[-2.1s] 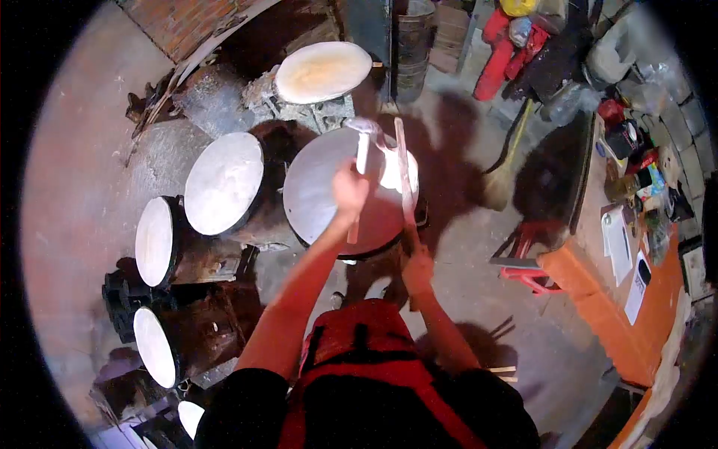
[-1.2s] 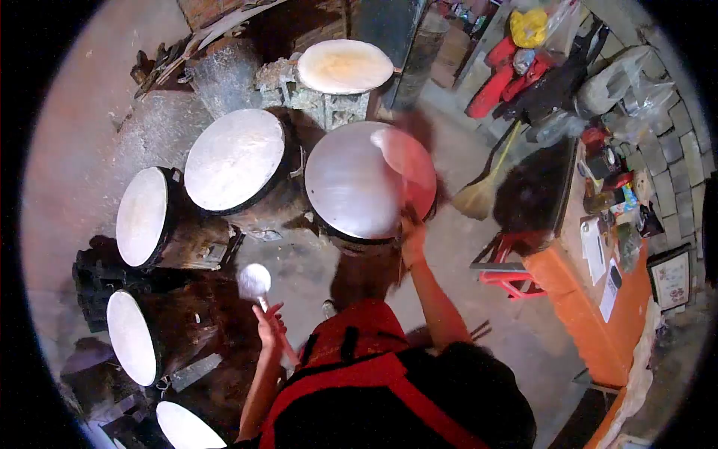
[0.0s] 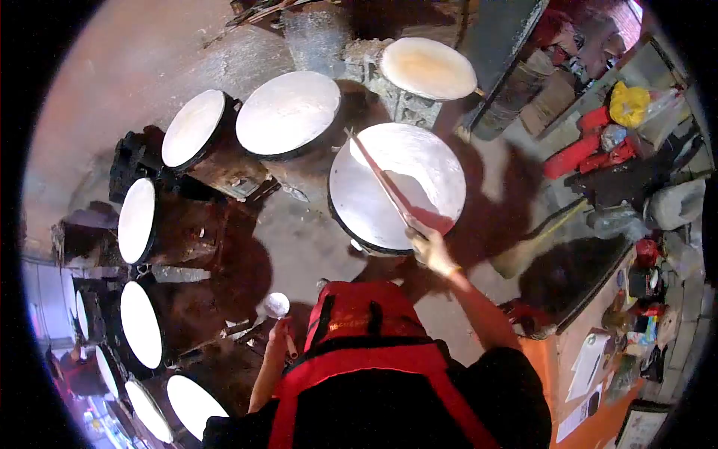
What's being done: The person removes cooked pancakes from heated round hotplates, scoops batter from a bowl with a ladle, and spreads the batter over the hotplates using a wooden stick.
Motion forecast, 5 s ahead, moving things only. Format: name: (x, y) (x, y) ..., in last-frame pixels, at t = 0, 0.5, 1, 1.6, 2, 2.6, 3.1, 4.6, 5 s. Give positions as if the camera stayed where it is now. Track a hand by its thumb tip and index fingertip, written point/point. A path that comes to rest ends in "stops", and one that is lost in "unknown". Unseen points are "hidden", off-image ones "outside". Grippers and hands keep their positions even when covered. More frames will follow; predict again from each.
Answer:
metal ladle with white handle: (282, 321) (280, 341) (266, 329) (226, 272) (204, 300) (220, 281) (252, 286) (272, 267) (279, 275)
long flat wooden stick: (395, 202) (404, 204) (425, 230) (364, 241) (328, 172) (316, 248) (363, 253) (413, 250) (417, 254)
left hand: (291, 329)/(291, 322) (292, 349)/(290, 340) (268, 332)/(274, 335) (231, 278)/(233, 281) (207, 308)/(213, 310) (223, 288)/(230, 292) (256, 293)/(263, 296) (273, 276)/(277, 281) (278, 288)/(285, 291)
right hand: (410, 233)/(406, 221) (438, 234)/(431, 221) (438, 276)/(436, 258) (330, 286)/(349, 276) (314, 184)/(324, 176) (328, 233)/(330, 227) (363, 262)/(356, 256) (391, 265)/(401, 256) (399, 274)/(407, 263)

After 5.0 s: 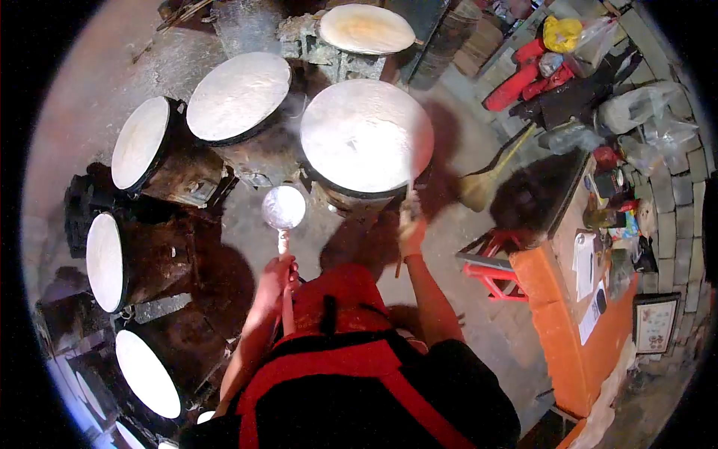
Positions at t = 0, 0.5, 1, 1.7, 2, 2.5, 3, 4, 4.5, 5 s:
metal ladle with white handle: (284, 244) (303, 225) (330, 181) (235, 246) (191, 275) (118, 261) (108, 228) (149, 170) (193, 338) (388, 430)
long flat wooden stick: (411, 185) (378, 186) (362, 201) (338, 199) (229, 158) (117, 199) (132, 46) (383, 74) (138, 232) (315, 443)
thin round pancake: (140, 143) (140, 143) (140, 143) (140, 143) (140, 143) (140, 143) (142, 82) (372, 33) hidden hidden
left hand: (287, 257)/(294, 259) (308, 237)/(311, 240) (336, 179)/(338, 181) (237, 249)/(240, 248) (194, 276)/(194, 280) (122, 260)/(125, 258) (111, 229)/(115, 226) (146, 177)/(150, 179) (198, 335)/(197, 332) (381, 426)/(382, 424)
right hand: (400, 209)/(403, 197) (401, 232)/(400, 216) (377, 236)/(375, 223) (380, 247)/(377, 234) (262, 199)/(268, 193) (132, 196)/(123, 176) (135, 54)/(139, 58) (386, 68)/(391, 63) (152, 208)/(156, 216) (312, 444)/(314, 437)

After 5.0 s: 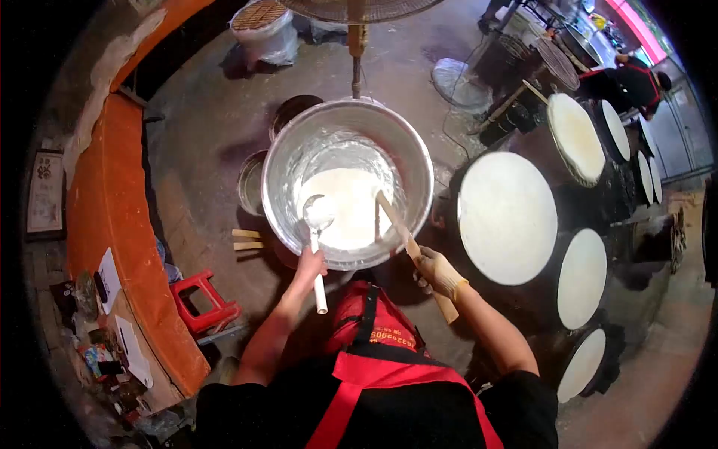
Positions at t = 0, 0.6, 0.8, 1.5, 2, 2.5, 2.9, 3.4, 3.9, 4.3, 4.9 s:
metal ladle with white handle: (314, 240) (335, 177) (352, 217) (269, 208) (342, 206) (569, 417) outside outside outside (579, 420) (574, 412)
long flat wooden stick: (413, 249) (413, 244) (408, 246) (422, 195) (457, 259) (511, 428) outside outside outside outside (536, 448)
left hand: (323, 252)/(322, 252) (332, 192)/(331, 185) (351, 227)/(355, 225) (299, 227)/(294, 238) (349, 214)/(344, 219) (564, 420)/(561, 418) outside outside outside (571, 426)/(571, 423) (567, 417)/(566, 416)
right hand: (418, 260)/(412, 255) (423, 258)/(419, 252) (424, 267)/(419, 250) (499, 278)/(497, 258) (497, 336)/(506, 319) (469, 446)/(481, 443) outside outside outside (535, 448)/(533, 448) (528, 448)/outside

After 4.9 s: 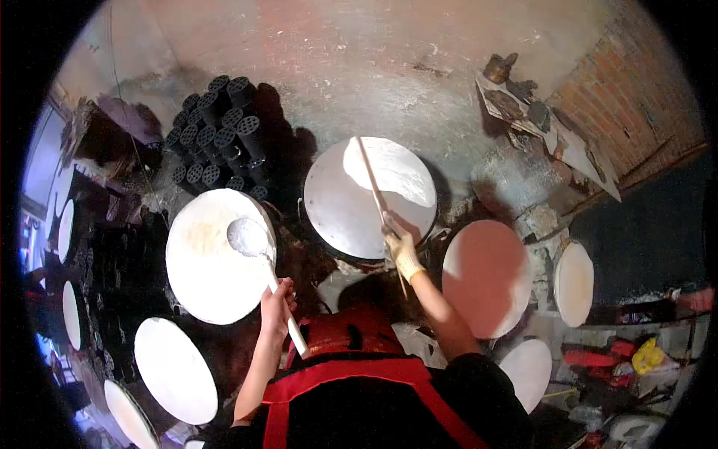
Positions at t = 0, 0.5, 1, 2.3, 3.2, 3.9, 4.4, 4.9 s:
metal ladle with white handle: (271, 276) (283, 297) (307, 316) (253, 368) (270, 376) (329, 344) (329, 333) (334, 330)
long flat wooden stick: (380, 208) (379, 203) (386, 203) (315, 235) (348, 259) (408, 251) (427, 251) (410, 241)
left hand: (287, 279)/(287, 282) (302, 296)/(303, 298) (326, 314)/(327, 316) (272, 376)/(272, 370) (288, 383)/(289, 376) (349, 350)/(346, 344) (343, 342)/(345, 341) (343, 339)/(345, 342)
right hand: (388, 234)/(388, 220) (395, 229)/(391, 212) (418, 225)/(407, 213) (318, 262)/(320, 249) (349, 275)/(346, 267) (418, 269)/(413, 261) (426, 260)/(430, 247) (413, 258)/(413, 245)

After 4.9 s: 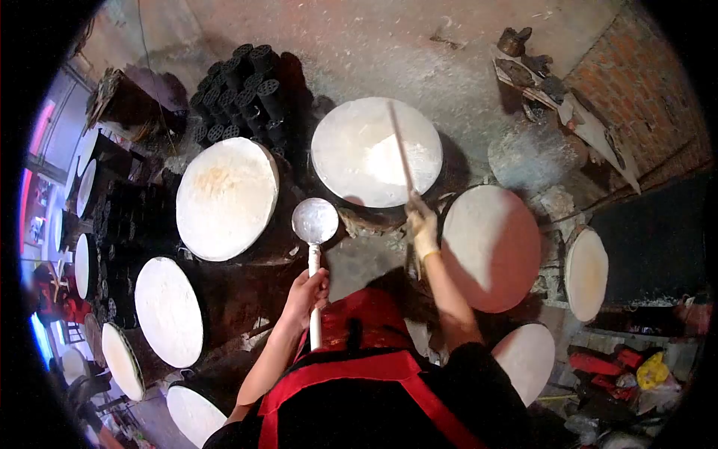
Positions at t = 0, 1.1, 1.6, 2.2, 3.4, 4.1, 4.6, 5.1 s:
metal ladle with white handle: (314, 260) (325, 242) (218, 275) (163, 349) outside (169, 448) (136, 288) (227, 168)
long flat wooden stick: (409, 191) (403, 221) (355, 246) (181, 270) (66, 337) (118, 338) (175, 215) (294, 172)
thin round pancake: (227, 199) (227, 199) (227, 199) (227, 199) (105, 372) (123, 357) stops
left hand: (322, 271)/(324, 275) (327, 238)/(332, 239) (224, 275)/(230, 274) (173, 354)/(174, 353) outside (172, 448)/(171, 446) (142, 293)/(143, 295) (235, 177)/(236, 175)
right hand: (411, 209)/(413, 196) (419, 251)/(415, 244) (370, 293)/(374, 280) (201, 265)/(189, 245) (68, 348)/(70, 348) (121, 344)/(126, 349) (228, 209)/(217, 199) (330, 203)/(321, 188)

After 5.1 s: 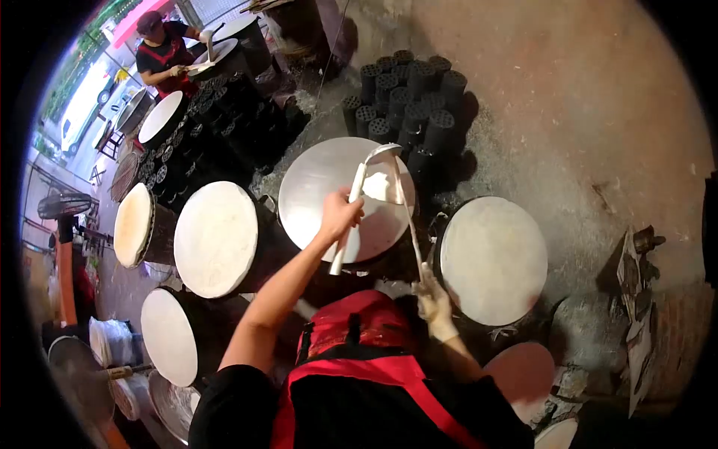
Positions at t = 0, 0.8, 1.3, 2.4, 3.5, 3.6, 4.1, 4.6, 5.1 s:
metal ladle with white handle: (358, 185) (256, 232) (242, 312) (279, 314) (295, 341) (294, 341) (280, 318) (224, 357) (226, 377)
long flat wooden stick: (413, 233) (396, 230) (356, 217) (345, 214) (378, 193) (370, 197) (375, 234) (279, 244) (295, 278)
left hand: (360, 201)/(361, 198) (265, 235)/(269, 244) (256, 317)/(256, 321) (296, 318)/(298, 313) (311, 339)/(310, 336) (311, 338)/(311, 335) (297, 327)/(298, 321) (239, 367)/(237, 360) (238, 383)/(236, 375)
right hand: (422, 286)/(425, 266) (401, 250)/(395, 239) (355, 226)/(362, 219) (363, 237)/(358, 227) (409, 204)/(395, 197) (397, 206)/(386, 199) (391, 258)/(387, 246) (280, 278)/(285, 256) (293, 290)/(297, 282)

